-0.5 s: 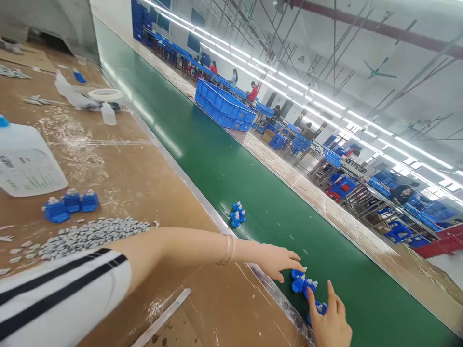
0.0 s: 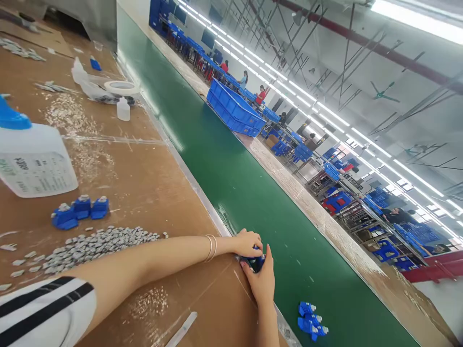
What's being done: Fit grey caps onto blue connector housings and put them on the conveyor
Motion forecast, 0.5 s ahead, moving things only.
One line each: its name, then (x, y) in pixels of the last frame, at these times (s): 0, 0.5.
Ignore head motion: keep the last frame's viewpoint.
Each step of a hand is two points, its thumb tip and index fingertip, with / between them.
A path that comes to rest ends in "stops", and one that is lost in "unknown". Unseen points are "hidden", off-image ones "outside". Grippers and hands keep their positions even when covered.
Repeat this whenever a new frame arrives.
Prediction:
bunch of blue connector housings: (255, 258) (224, 305)
left hand: (261, 253)/(258, 250) (233, 291)/(234, 287)
right hand: (247, 261)/(263, 249) (222, 299)/(233, 278)

